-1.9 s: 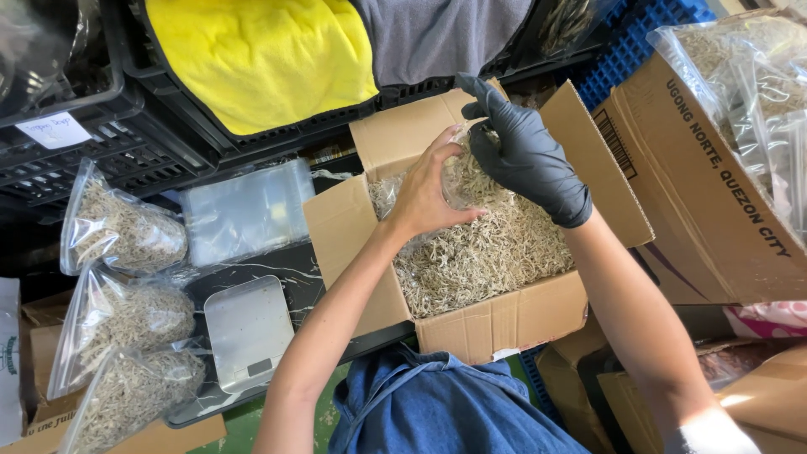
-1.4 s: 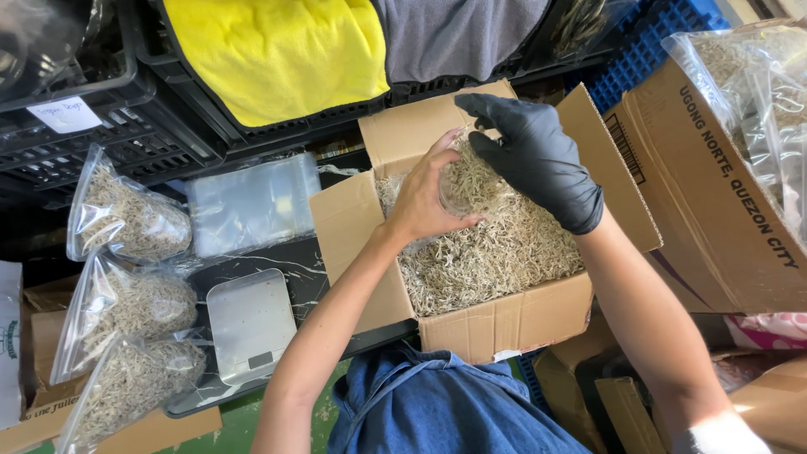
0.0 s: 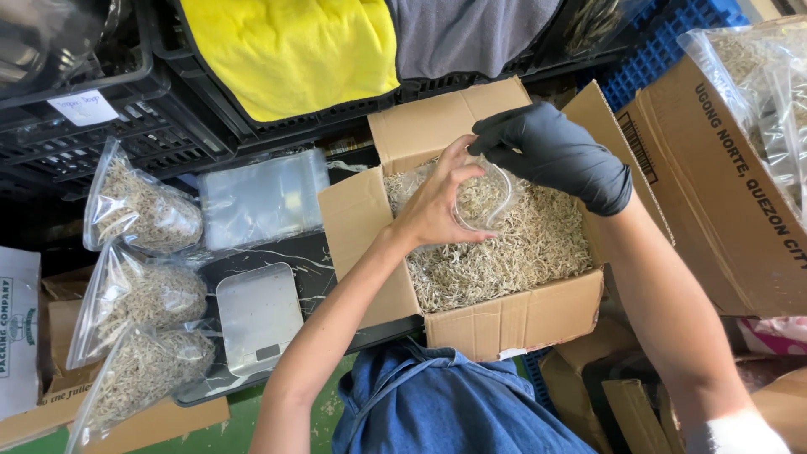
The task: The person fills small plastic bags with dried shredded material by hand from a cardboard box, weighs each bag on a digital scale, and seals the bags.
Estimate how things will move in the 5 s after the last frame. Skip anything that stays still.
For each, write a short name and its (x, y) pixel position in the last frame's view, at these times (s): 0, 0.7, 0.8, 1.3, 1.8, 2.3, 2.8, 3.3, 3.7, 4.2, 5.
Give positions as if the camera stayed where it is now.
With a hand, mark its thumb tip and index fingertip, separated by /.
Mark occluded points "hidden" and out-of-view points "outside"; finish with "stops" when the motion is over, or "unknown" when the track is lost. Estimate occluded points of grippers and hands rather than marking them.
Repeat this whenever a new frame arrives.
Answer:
clear zip bag of dried shreds: (479, 197) (480, 202) (479, 205) (466, 196) (466, 190) (461, 185) (438, 185) (428, 181) (423, 180) (430, 174) (490, 185)
handful of dried shreds: hidden hidden hidden hidden hidden hidden hidden hidden (479, 205) (507, 188) (554, 128)
left hand: (493, 236)/(483, 174) (495, 245)/(480, 185) (494, 246)/(478, 186) (488, 239)/(468, 158) (490, 228)/(461, 159) (490, 227)/(455, 153) (472, 211)/(427, 142) (460, 208)/(412, 139) (455, 204)/(404, 138) (464, 203)/(415, 133) (511, 229)/(490, 151)
right hand: (483, 156)/(485, 156) (485, 189)/(467, 165) (481, 185)/(470, 168) (485, 176)/(476, 159) (494, 168)/(503, 169) (481, 219)/(497, 210) (459, 168)/(455, 142) (444, 255)/(455, 191) (454, 235)/(454, 205) (495, 193)/(506, 171) (544, 141)/(577, 106)

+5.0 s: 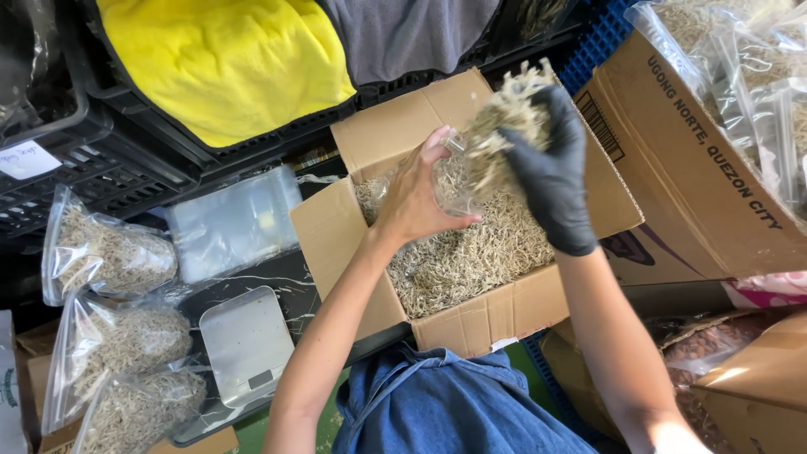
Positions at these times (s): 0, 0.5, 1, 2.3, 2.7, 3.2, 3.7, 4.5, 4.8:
clear zip bag of dried shreds: (454, 184) (454, 180) (451, 178) (449, 180) (447, 185) (441, 183) (437, 197) (387, 178) (396, 181)
handful of dried shreds: (507, 121) (466, 150) (457, 163) hidden hidden hidden hidden hidden hidden
left hand: (482, 226)/(449, 150) (480, 215)/(442, 146) (475, 211)/(444, 141) (471, 220)/(440, 150) (476, 216)/(440, 152) (471, 211)/(432, 152) (433, 232)/(427, 146) (412, 197)/(351, 121) (419, 201)/(364, 126)
right hand: (499, 135)/(526, 97) (456, 178)/(458, 106) (460, 183)/(454, 147) (492, 149)/(488, 94) (454, 182)/(446, 169) (427, 175)/(423, 176) (429, 195)/(425, 183) (448, 217)/(437, 201) (454, 304)/(421, 246)

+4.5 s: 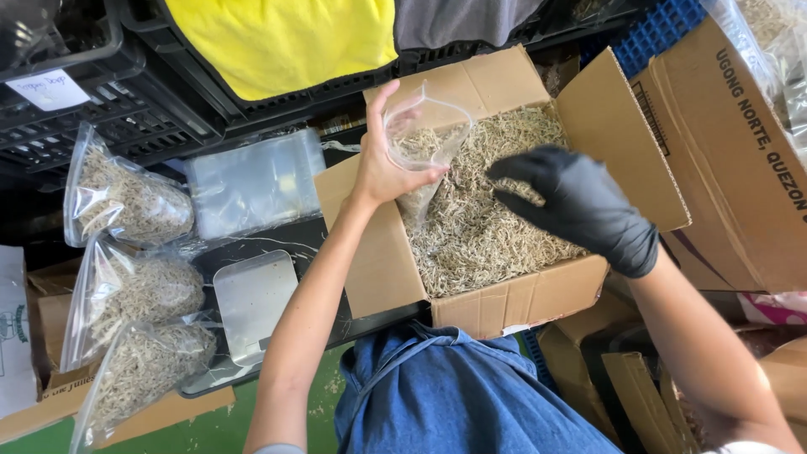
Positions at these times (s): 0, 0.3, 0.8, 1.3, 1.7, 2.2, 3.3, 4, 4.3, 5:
clear zip bag of dried shreds: (426, 149) (435, 153) (434, 149) (436, 145) (433, 149) (425, 147) (478, 156) (518, 173) (516, 177) (467, 177)
handful of dried shreds: hidden hidden hidden (477, 236) (478, 208) (489, 167) (597, 136) (558, 140) (536, 144) (487, 142)
left hand: (450, 171)/(396, 83) (455, 177)/(409, 90) (455, 176)/(407, 84) (458, 177)/(411, 81) (457, 181)/(414, 84) (450, 181)/(405, 88) (500, 203)/(479, 111) (515, 207)/(527, 127) (517, 212)/(525, 124) (480, 107)/(486, 109)
right hand: (490, 196)/(479, 178) (472, 286)/(445, 224) (474, 279)/(454, 239) (471, 286)/(455, 244) (474, 234)/(480, 189) (484, 192)/(494, 144) (604, 114)/(650, 99) (563, 132)/(594, 112) (539, 150)/(558, 121) (494, 157)/(485, 132)

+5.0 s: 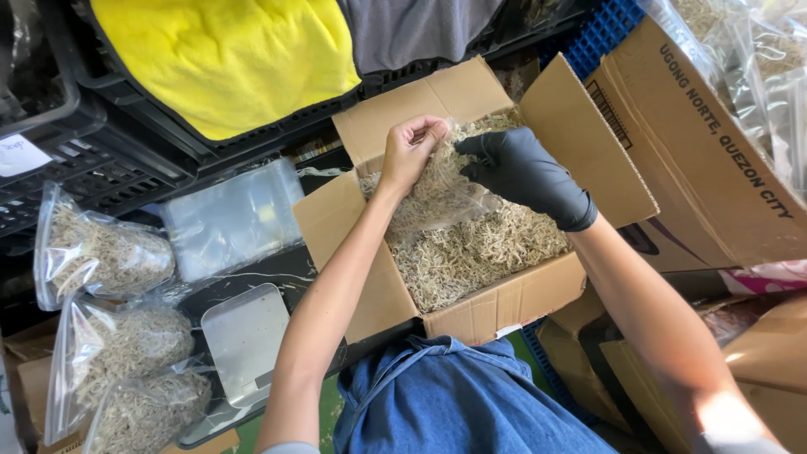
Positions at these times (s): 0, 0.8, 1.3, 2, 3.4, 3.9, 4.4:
clear zip bag of dried shreds: (441, 192) (439, 180) (441, 165) (277, 234) (181, 380) (181, 380) (223, 342)
left hand: (445, 124)/(451, 125) (426, 123)/(431, 126) (406, 118)/(415, 118) (292, 262)/(213, 194) (212, 408)/(85, 412) (225, 400)/(108, 391) (260, 339)/(179, 312)
right hand: (465, 171)/(453, 147) (503, 144)/(487, 137) (447, 196)/(454, 129) (297, 249)/(244, 163) (215, 353)/(138, 310) (173, 354)/(133, 332) (239, 337)/(187, 334)

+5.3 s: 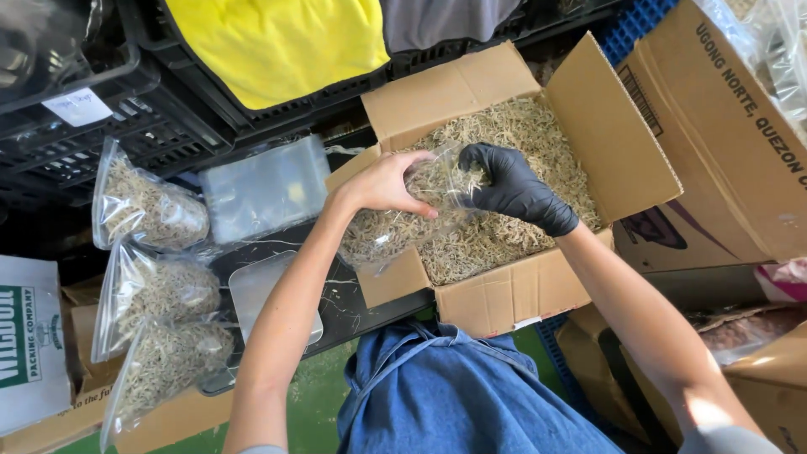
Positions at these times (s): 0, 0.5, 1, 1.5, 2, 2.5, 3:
clear zip bag of dried shreds: (406, 212) (401, 216) (399, 215) (406, 215) (405, 211) (400, 183) (316, 186)
small clump of dried shreds: hidden (450, 186) (447, 179) (466, 165) (496, 145) hidden hidden
left hand: (437, 218)/(437, 161) (441, 213)/(438, 165) (437, 210)/(430, 160) (437, 205)/(426, 162) (426, 205)/(419, 162) (404, 193)/(390, 126) (334, 228)/(272, 150)
right hand: (448, 201)/(454, 170) (431, 211)/(433, 180) (426, 202)/(431, 168) (457, 176)/(452, 148) (487, 155)/(489, 131) (456, 224)/(452, 138) (332, 228)/(310, 157)

